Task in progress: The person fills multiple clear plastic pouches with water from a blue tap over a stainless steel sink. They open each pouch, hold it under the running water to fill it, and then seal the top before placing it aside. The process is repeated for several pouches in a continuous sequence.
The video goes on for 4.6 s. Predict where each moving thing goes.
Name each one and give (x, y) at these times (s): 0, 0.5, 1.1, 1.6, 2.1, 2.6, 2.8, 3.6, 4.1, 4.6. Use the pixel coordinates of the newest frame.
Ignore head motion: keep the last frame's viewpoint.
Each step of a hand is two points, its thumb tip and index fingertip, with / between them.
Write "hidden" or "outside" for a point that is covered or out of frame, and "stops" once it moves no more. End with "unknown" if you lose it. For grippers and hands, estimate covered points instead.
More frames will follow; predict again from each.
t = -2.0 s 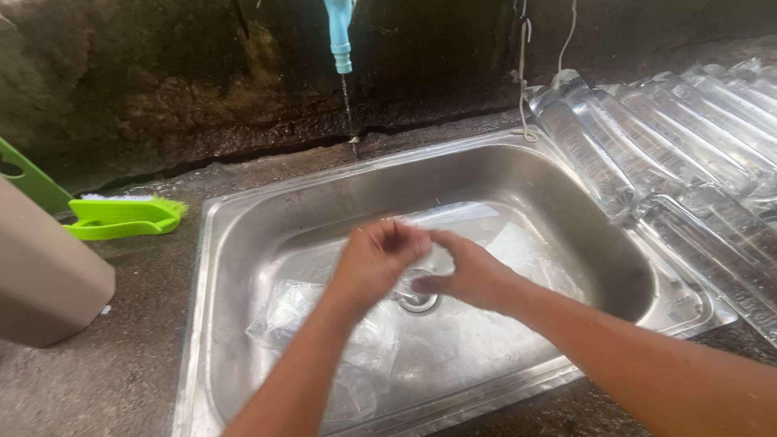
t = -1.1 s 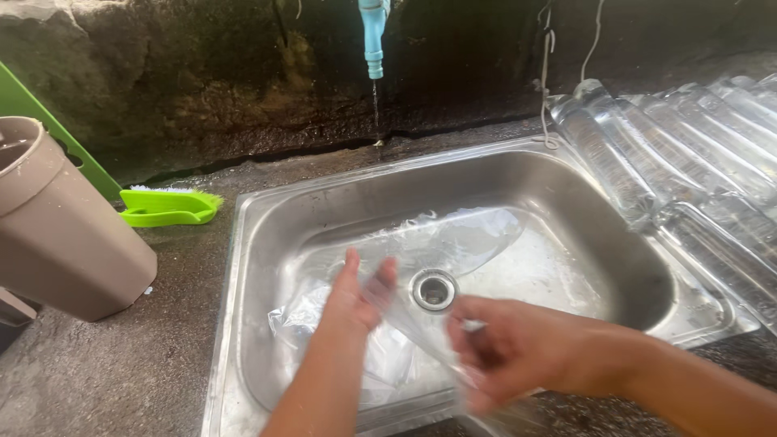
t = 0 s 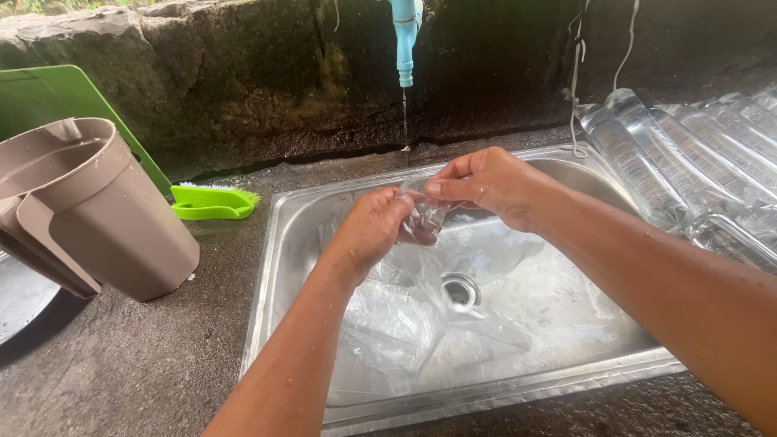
narrow clear plastic pouch: (437, 282) (488, 197) (524, 242) (485, 253) (432, 189) (399, 156) (416, 145) (418, 165) stops
left hand: (412, 195)/(424, 203) (384, 293)/(390, 281) (437, 336)/(455, 324) (445, 235)/(429, 235) (400, 124)/(397, 127) (389, 52)/(391, 54) (371, 37)/(370, 37) (404, 88)/(396, 73) (407, 87)/(399, 89) (406, 85)/(403, 85)
right hand: (431, 186)/(431, 190) (581, 114)/(584, 114) (599, 186)/(603, 180) (517, 195)/(554, 181) (432, 123)/(429, 122) (425, 65)/(424, 51) (433, 55)/(427, 43) (435, 101)/(438, 93) (433, 105)/(432, 99) (436, 91)/(435, 84)

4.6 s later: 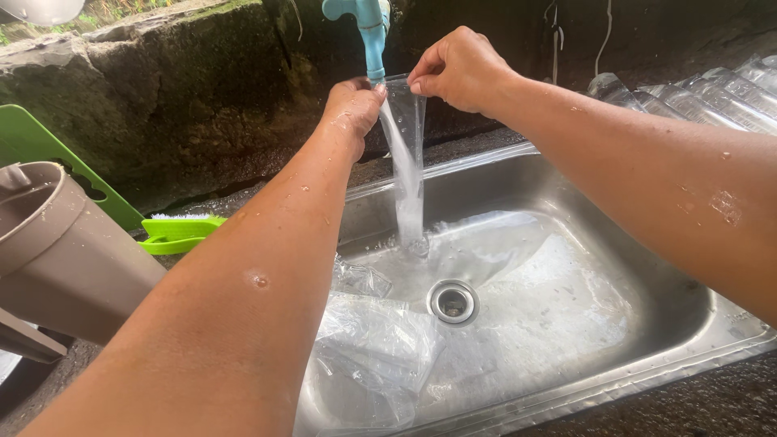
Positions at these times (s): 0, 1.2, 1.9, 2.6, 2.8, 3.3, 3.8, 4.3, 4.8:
left hand: (384, 85)/(381, 84) (390, 89)/(395, 87) (388, 88)/(394, 86) (386, 89)/(393, 87) (387, 89)/(393, 85) (387, 91)/(387, 87) (381, 102)/(387, 90) (385, 94)/(386, 89) (379, 104)/(374, 102)
right hand: (417, 91)/(415, 82) (416, 93)/(417, 88) (414, 96)/(413, 89) (414, 100)/(412, 90) (414, 98)/(412, 88) (418, 65)/(413, 53) (344, 54)/(332, 18) (323, 34)/(332, 36) (401, 90)/(402, 71)

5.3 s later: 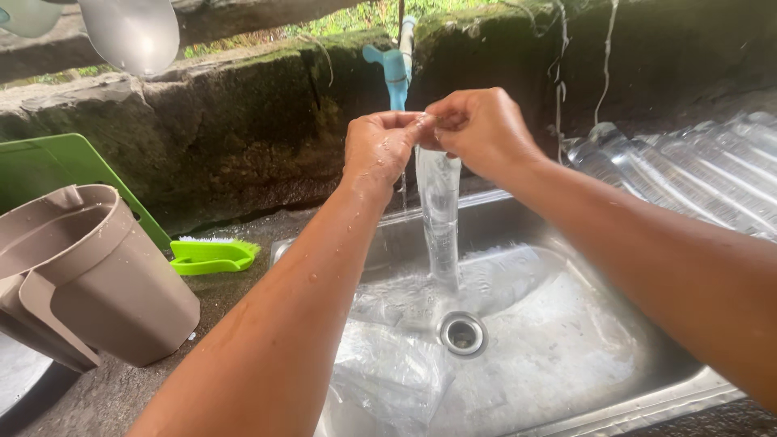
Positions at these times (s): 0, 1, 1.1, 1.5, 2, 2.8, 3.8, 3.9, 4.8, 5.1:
narrow clear plastic pouch: (441, 209) (430, 232) (427, 232) (411, 231) (407, 230) (416, 232) (406, 222) (404, 219) (405, 212) (407, 212)
left hand: (432, 117)/(428, 121) (399, 152)/(397, 159) (403, 154)/(396, 167) (392, 153)/(387, 150) (384, 153)/(390, 144) (398, 155)/(385, 144) (389, 138)/(379, 134) (387, 131)/(385, 125) (353, 67)/(354, 67) (357, 74)/(358, 64)
right hand: (432, 131)/(428, 118) (418, 163)/(420, 164) (420, 167)/(419, 168) (413, 150)/(416, 149) (414, 154)/(416, 152) (419, 157)/(417, 155) (414, 146)/(407, 142) (413, 138)/(405, 138) (415, 124)/(406, 130) (411, 126)/(404, 129)

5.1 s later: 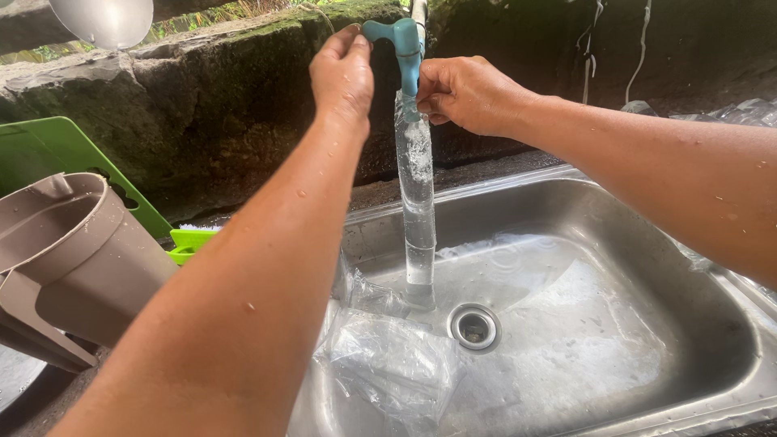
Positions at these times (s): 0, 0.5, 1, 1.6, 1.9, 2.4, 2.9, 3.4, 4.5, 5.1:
narrow clear plastic pouch: (418, 200) (431, 205) (431, 227) (483, 270) (530, 284) (550, 289) (626, 347) outside (543, 378) (488, 377)
blue tap handle: (381, 30) (397, 15) (396, 22) stops
left hand: (361, 37)/(363, 25) (374, 26)/(375, 39) (427, 149)/(421, 123) (481, 153)/(492, 142) (565, 113)/(592, 128) (588, 11)/(608, 31) (722, 15)/outside outside (578, 279)/(522, 239) (514, 313)/(503, 292)
right hand: (424, 101)/(416, 105) (444, 122)/(439, 124) (466, 149)/(468, 147) (492, 147)/(483, 142) (572, 103)/(534, 80) (520, 229)/(491, 170) (697, 271)/(648, 76) outside/(678, 251) (543, 252)/(532, 265) (558, 266)/(546, 262)

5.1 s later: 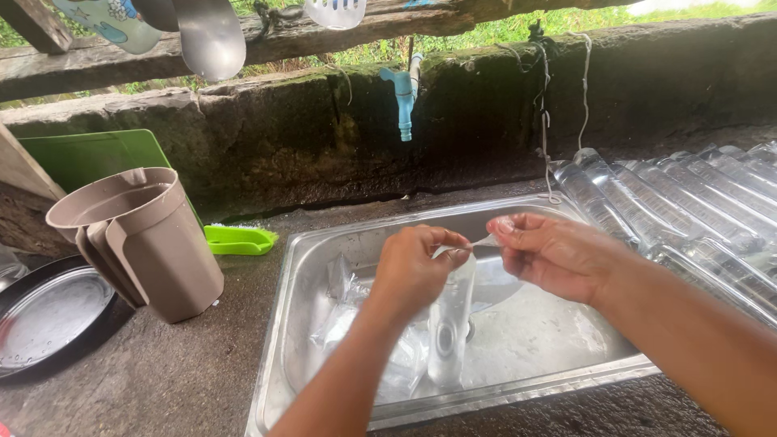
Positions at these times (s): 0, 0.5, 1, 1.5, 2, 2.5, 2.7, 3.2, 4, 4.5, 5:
narrow clear plastic pouch: (450, 313) (469, 338) (442, 312) (458, 306) (444, 307) (442, 306) (442, 304) (439, 298) (448, 300) (450, 304) (492, 140)
left hand: (466, 258)/(462, 250) (497, 276)/(490, 283) (443, 238)/(441, 244) (451, 243)/(448, 253) (442, 249)/(439, 253) (438, 246)/(435, 247) (438, 246)/(432, 245) (435, 236)/(429, 238) (455, 240)/(442, 243) (455, 236)/(444, 239) (528, 141)/(499, 141)
right hand: (500, 232)/(494, 233) (465, 256)/(450, 265) (472, 278)/(425, 276) (463, 245)/(457, 241) (468, 245)/(466, 231) (442, 248)/(446, 230) (439, 248)/(446, 237) (441, 232)/(429, 233) (459, 235)/(465, 240) (449, 219)/(453, 231) (545, 218)/(581, 113)

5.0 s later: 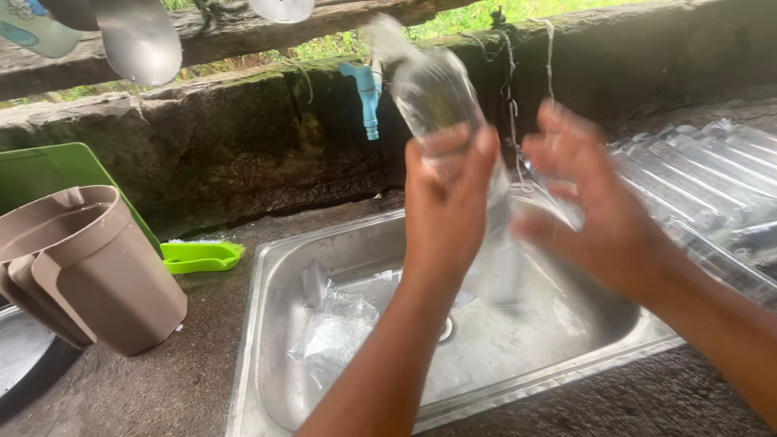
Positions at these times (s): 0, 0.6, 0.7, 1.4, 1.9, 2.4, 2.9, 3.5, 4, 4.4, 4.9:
narrow clear plastic pouch: (455, 140) outside outside outside hidden hidden hidden hidden hidden hidden hidden
wide crinkled clear plastic bag: (336, 344) (336, 344) (336, 344) (336, 344) (352, 344) (379, 354) (347, 297) (404, 285) (415, 233) (475, 246) (418, 258)
left hand: (493, 139)/(463, 139) (503, 253)/(492, 257) (502, 263)/(492, 266) (446, 319)/(436, 316) (390, 359)/(391, 362) (373, 338)/(367, 332) (334, 216)/(327, 231) (265, 268)/(259, 282) (438, 265)/(399, 222) (358, 318)/(363, 316) (367, 228)/(375, 239)
right hand: (515, 222)/(546, 108) (766, 212)/outside outside (739, 214)/(744, 189) (440, 377)/(428, 375) (392, 327)/(392, 313) (375, 277)/(367, 254) (449, 217)/(442, 224) (449, 187)/(443, 190) (526, 138)/(528, 139) (498, 191)/(494, 193)

